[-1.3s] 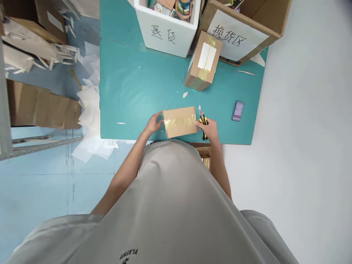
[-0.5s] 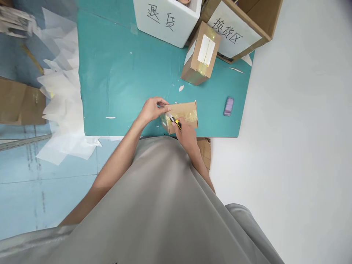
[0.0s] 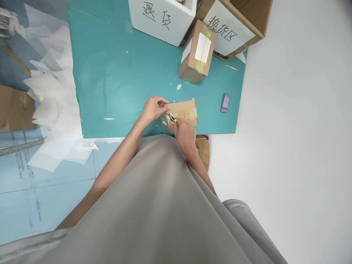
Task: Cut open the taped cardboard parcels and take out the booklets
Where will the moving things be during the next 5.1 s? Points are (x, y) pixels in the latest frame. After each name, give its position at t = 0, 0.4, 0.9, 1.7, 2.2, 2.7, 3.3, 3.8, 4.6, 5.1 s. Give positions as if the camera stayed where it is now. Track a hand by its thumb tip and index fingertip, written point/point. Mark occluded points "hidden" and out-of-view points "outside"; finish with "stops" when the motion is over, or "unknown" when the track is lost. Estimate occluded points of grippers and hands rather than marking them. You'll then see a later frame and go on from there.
small taped cardboard parcel: (181, 115) (182, 117) (183, 117) (188, 113) (188, 113) (188, 114) (173, 112) (166, 112) (183, 112) (182, 112)
black and yellow utility knife: (175, 122) (174, 128) (177, 135) (201, 120) (200, 123) (202, 120) (198, 119) (189, 121) (177, 115) (175, 113)
left hand: (170, 109)/(169, 106) (171, 110)/(168, 108) (171, 109)/(169, 107) (190, 112)/(186, 102) (188, 111)/(184, 102) (188, 112)/(186, 102) (165, 110)/(162, 99) (145, 111)/(143, 105) (169, 116)/(166, 107) (168, 116)/(165, 107)
right hand: (174, 122)/(176, 120) (174, 131)/(177, 128) (179, 140)/(179, 135) (202, 121)/(202, 115) (201, 125)/(200, 121) (203, 121)/(202, 116) (197, 114)/(194, 116) (187, 110)/(185, 117) (178, 118)/(177, 116) (179, 114)/(174, 114)

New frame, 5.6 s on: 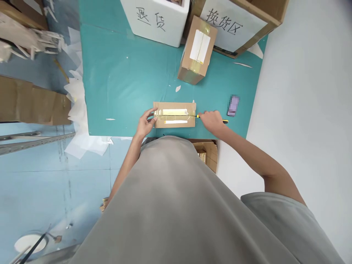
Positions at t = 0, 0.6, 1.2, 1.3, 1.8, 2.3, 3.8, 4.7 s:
small taped cardboard parcel: (175, 115) (164, 114) (174, 112) (174, 113) (166, 114) stops
black and yellow utility knife: (209, 118) (202, 120) (198, 120) (197, 120) (181, 120) (157, 121) (154, 123) (188, 121)
left hand: (158, 118)/(157, 109) (143, 116)/(139, 108) (155, 118)/(148, 103) (158, 117)/(153, 104) (154, 106)/(154, 101) (153, 106)/(155, 102) (154, 105)/(153, 100) (152, 118)/(149, 102)
right hand: (205, 118)/(201, 119) (196, 118)/(195, 118) (191, 119)/(193, 121) (189, 119)/(192, 121) (177, 122)/(181, 116) (155, 124)/(160, 119) (158, 130)/(157, 123) (185, 120)/(186, 117)

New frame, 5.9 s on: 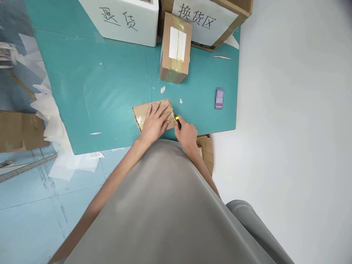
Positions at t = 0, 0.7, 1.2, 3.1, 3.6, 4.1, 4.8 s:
small taped cardboard parcel: (155, 117) (153, 117) (136, 123) (157, 113) (153, 115) (159, 120) (157, 119)
black and yellow utility knife: (178, 122) (182, 131) (190, 111) (191, 118) stops
yellow booklets with blue spines: hidden hidden hidden (156, 111) (156, 111) (160, 115) (162, 116)
white foam wrapping sheet: hidden hidden hidden (155, 111) (155, 111) (159, 115) (162, 116)
left hand: (169, 122)/(173, 113) (167, 124)/(170, 112) (123, 135)/(121, 122) (156, 128)/(161, 119) (148, 127)/(151, 123) (150, 124)/(150, 113) (152, 112)/(155, 111)
right hand: (177, 124)/(178, 117) (181, 131)/(183, 125) (185, 111)/(187, 111) (165, 99)/(162, 100) (172, 115)/(165, 111) (183, 118)/(179, 113) (182, 119)/(178, 113)

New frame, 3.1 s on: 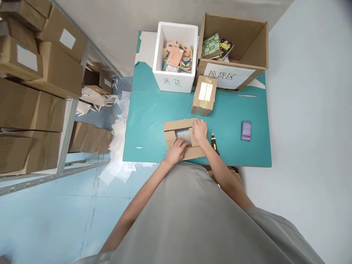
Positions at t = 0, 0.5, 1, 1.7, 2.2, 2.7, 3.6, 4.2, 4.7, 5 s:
small taped cardboard parcel: (184, 138) (181, 140) (185, 144) (182, 142) (180, 143) (181, 149) stops
yellow booklets with blue spines: (184, 136) (184, 136) (186, 139) (188, 140) (188, 141) (187, 139) (149, 146) (132, 143) (154, 145) (157, 152)
white foam wrapping sheet: (183, 136) (183, 136) (185, 139) (187, 140) (187, 141) (180, 139) (142, 146) (122, 138) (117, 155) (115, 160)
left hand: (182, 149)/(187, 143) (176, 147)/(178, 145) (177, 146)/(179, 137) (180, 136)/(183, 136) (181, 138)/(182, 138) (172, 138)/(172, 137) (125, 143)/(133, 141) (96, 145)/(100, 147) unknown
right hand: (192, 127)/(190, 128) (196, 140)/(190, 137) (205, 144)/(202, 139) (204, 145)/(201, 139) (203, 146)/(200, 141) (205, 142)/(202, 137) (162, 147)/(163, 143) (135, 146)/(144, 140) (159, 151)/(170, 147) (165, 163)/(176, 158)

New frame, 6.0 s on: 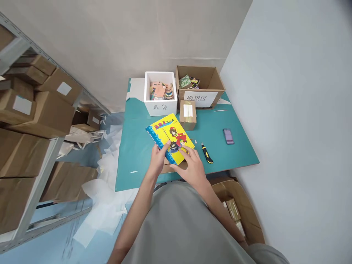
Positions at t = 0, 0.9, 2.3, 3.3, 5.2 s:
yellow booklets with blue spines: (171, 138) (175, 131) (183, 134) (179, 139) (192, 142)
left hand: (172, 141)/(170, 138) (180, 142)/(179, 140) (189, 152)/(180, 138) (178, 147)/(168, 139) (200, 157)/(197, 147)
right hand: (172, 165)/(176, 149) (196, 141)/(195, 130) (196, 138)/(191, 136) (196, 143)/(189, 140) unknown

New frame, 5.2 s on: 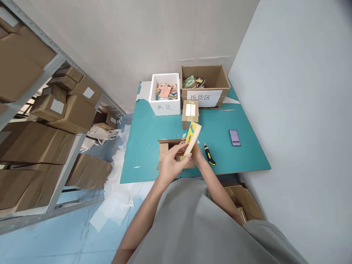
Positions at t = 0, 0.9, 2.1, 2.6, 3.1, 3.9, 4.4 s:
yellow booklets with blue spines: (190, 141) (171, 138) (182, 133) (189, 154) (186, 137) (206, 85) (206, 85)
left hand: (189, 154)/(188, 144) (156, 141)/(149, 131) (196, 152)/(199, 140) (175, 157)/(176, 153) (179, 135)/(175, 129) (152, 151)/(152, 156) (170, 158)/(162, 147)

